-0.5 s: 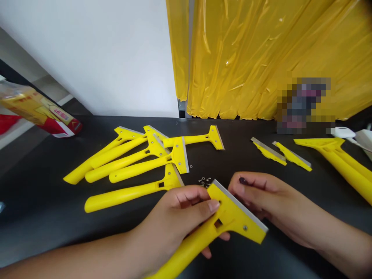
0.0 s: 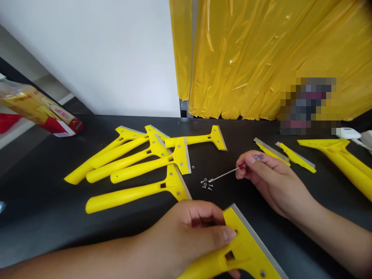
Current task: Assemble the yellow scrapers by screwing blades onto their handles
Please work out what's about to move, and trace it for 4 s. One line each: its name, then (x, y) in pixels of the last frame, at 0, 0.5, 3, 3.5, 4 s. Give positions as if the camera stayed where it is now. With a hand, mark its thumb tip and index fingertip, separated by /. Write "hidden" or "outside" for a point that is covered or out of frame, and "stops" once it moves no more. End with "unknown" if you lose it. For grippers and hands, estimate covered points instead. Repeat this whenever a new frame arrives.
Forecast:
yellow scraper with blade: (221, 261) (219, 258) (211, 230) (212, 233) (208, 233)
small screwdriver: (241, 167) (243, 163) (299, 217) (281, 231) (262, 245)
small silver screw: (211, 181) (211, 180) (222, 200) (222, 203) (222, 206)
left hand: (240, 229)/(234, 237) (241, 226)/(237, 235) (221, 196)/(225, 207) (227, 204)/(227, 215) (226, 204)/(228, 214)
right hand: (248, 156)/(241, 164) (244, 153)/(241, 160) (289, 225)/(276, 213) unknown

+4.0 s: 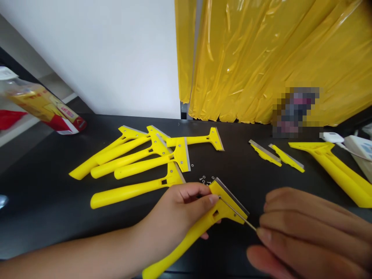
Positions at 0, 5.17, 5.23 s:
yellow scraper with blade: (206, 222) (212, 205) (223, 192)
small screwdriver: (253, 227) (361, 105) (371, 104)
small silver screw: (219, 198) (223, 171) (236, 159)
left hand: (222, 195)/(225, 206) (229, 170)/(225, 178) (240, 159)/(239, 167)
right hand: (246, 254)/(262, 251) outside outside

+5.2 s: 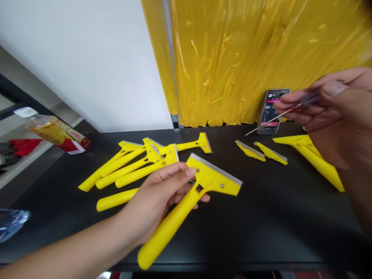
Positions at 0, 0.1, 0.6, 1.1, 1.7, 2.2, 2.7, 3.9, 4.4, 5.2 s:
yellow scraper with blade: (191, 199) (198, 187) (227, 150) (234, 154) (225, 157) stops
small screwdriver: (296, 106) (306, 105) hidden hidden hidden hidden hidden hidden hidden (242, 188)
yellow scraper handle: (311, 157) (311, 157) (319, 159) (311, 152) (189, 189) (191, 214) (192, 221) (195, 225) stops
yellow blade clamp plate: (271, 154) (271, 154) (271, 154) (271, 154) (271, 154) (275, 151) hidden (236, 180) (230, 177) (228, 200)
metal scraper blade: (274, 152) (274, 152) (274, 152) (274, 152) (274, 152) (281, 161) hidden (233, 178) (230, 177) (229, 196)
small silver screw: (198, 170) (206, 159) hidden hidden hidden hidden hidden hidden hidden hidden
left hand: (201, 169)/(200, 176) (209, 160)/(210, 166) (247, 144)/(243, 141) (248, 151)/(245, 144) (203, 157)/(216, 180) (204, 184)/(211, 211) (205, 187)/(213, 213) (208, 192)/(212, 203) stops
right hand: (330, 78)/(316, 87) (325, 82)/(313, 89) (292, 131)/(308, 136) (291, 137)/(295, 134) (256, 140)/(259, 140) (270, 154)/(270, 149) unknown

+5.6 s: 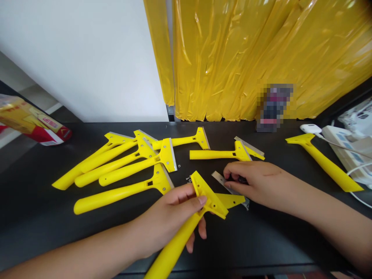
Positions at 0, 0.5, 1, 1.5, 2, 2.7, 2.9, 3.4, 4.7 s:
small screwdriver: (241, 180) (242, 183) (249, 173) (246, 181) (230, 186) (241, 180) (247, 188) (224, 190) (249, 174)
yellow scraper handle: (188, 228) (189, 227) (188, 228) (188, 226) (184, 227) (183, 220) (183, 218) (180, 212) (183, 216)
metal scraper blade: (229, 188) (229, 184) (228, 176) (221, 185) (207, 188) (207, 183) (206, 192) (206, 192) (211, 176)
left hand: (209, 195)/(209, 206) (210, 195)/(210, 206) (215, 196)/(213, 202) (208, 192)/(210, 205) (206, 190)/(207, 203) (203, 184)/(205, 196) (201, 183)/(203, 196) (195, 176)/(198, 189) (200, 182)/(201, 194)
right hand: (229, 183)/(231, 183) (236, 187)/(231, 182) (224, 177)/(233, 185) (215, 187)/(237, 196) (204, 191)/(226, 201) (214, 184)/(223, 190) (227, 198)/(226, 186) (207, 195)/(218, 186) (221, 178)/(225, 181)

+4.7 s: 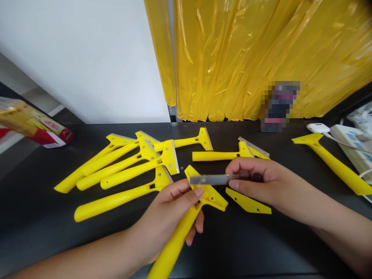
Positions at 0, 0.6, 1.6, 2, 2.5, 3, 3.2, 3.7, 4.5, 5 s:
small screwdriver: (256, 177) (239, 194) (244, 194) (242, 196) (240, 194) (250, 186) (256, 187) (253, 180) (230, 189) (237, 195)
yellow scraper handle: (187, 222) (193, 244) (192, 235) (193, 236) (193, 236) (192, 235) (188, 230) (189, 232) (190, 245) (189, 236)
yellow blade clamp plate: (248, 203) hidden hidden hidden hidden hidden (242, 197) (242, 195) (218, 210) (210, 201)
metal scraper blade: (216, 180) (229, 215) (217, 200) (215, 198) (215, 199) (215, 199) (210, 196) (211, 198) (218, 199) (213, 195)
left hand: (204, 186)/(205, 198) (227, 213)/(218, 214) (215, 199)/(213, 208) (215, 198)/(213, 212) (213, 194)/(213, 210) (211, 194)/(212, 212) (207, 192)/(208, 211) (208, 192)/(208, 210) (221, 208)/(218, 210) (209, 200)/(211, 210)
right hand: (227, 182)/(230, 185) (209, 201)/(228, 207) (215, 199)/(225, 207) (215, 197)/(223, 206) (214, 198)/(224, 206) (223, 188)/(231, 195) (239, 195)/(245, 188) (227, 184)/(239, 191) (206, 195)/(218, 196) (213, 204)/(224, 212)

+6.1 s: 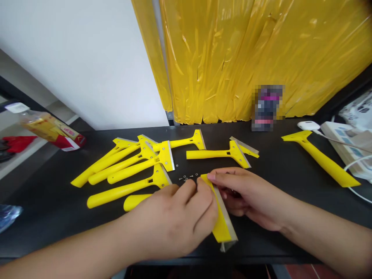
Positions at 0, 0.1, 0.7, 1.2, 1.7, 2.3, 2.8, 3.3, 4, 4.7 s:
small screwdriver: (232, 193) (231, 194) (230, 199) (232, 169) (227, 177) (216, 184) (213, 182) (214, 174) (216, 171) (217, 173)
yellow scraper handle: (174, 203) (174, 204) (201, 264) (175, 211) (170, 210) (156, 188) (165, 203) (174, 214) (172, 214) (170, 212)
yellow blade clamp plate: (219, 217) (222, 220) (235, 243) (190, 182) (188, 184) (164, 158) (175, 172) (187, 183) (186, 182) (183, 179)
metal scraper blade: (224, 211) (227, 213) (246, 239) (191, 173) (190, 174) (164, 150) (176, 163) (188, 174) (187, 173) (185, 170)
left hand: (195, 214)/(219, 202) (200, 217)/(222, 205) (241, 252)/(254, 267) (195, 181)/(206, 199) (188, 183)/(201, 207) (169, 160)/(183, 171) (181, 172)/(188, 188) (191, 185)/(192, 206) (189, 182)/(193, 205) (190, 179)/(193, 194)
right hand: (207, 175)/(223, 191) (205, 177)/(222, 190) (204, 219)/(218, 217) (209, 167)/(210, 180) (207, 193)/(208, 193) (208, 179)/(195, 175) (206, 181)/(206, 184) (197, 184)/(206, 185) (200, 180)/(210, 185) (200, 178)/(207, 188)

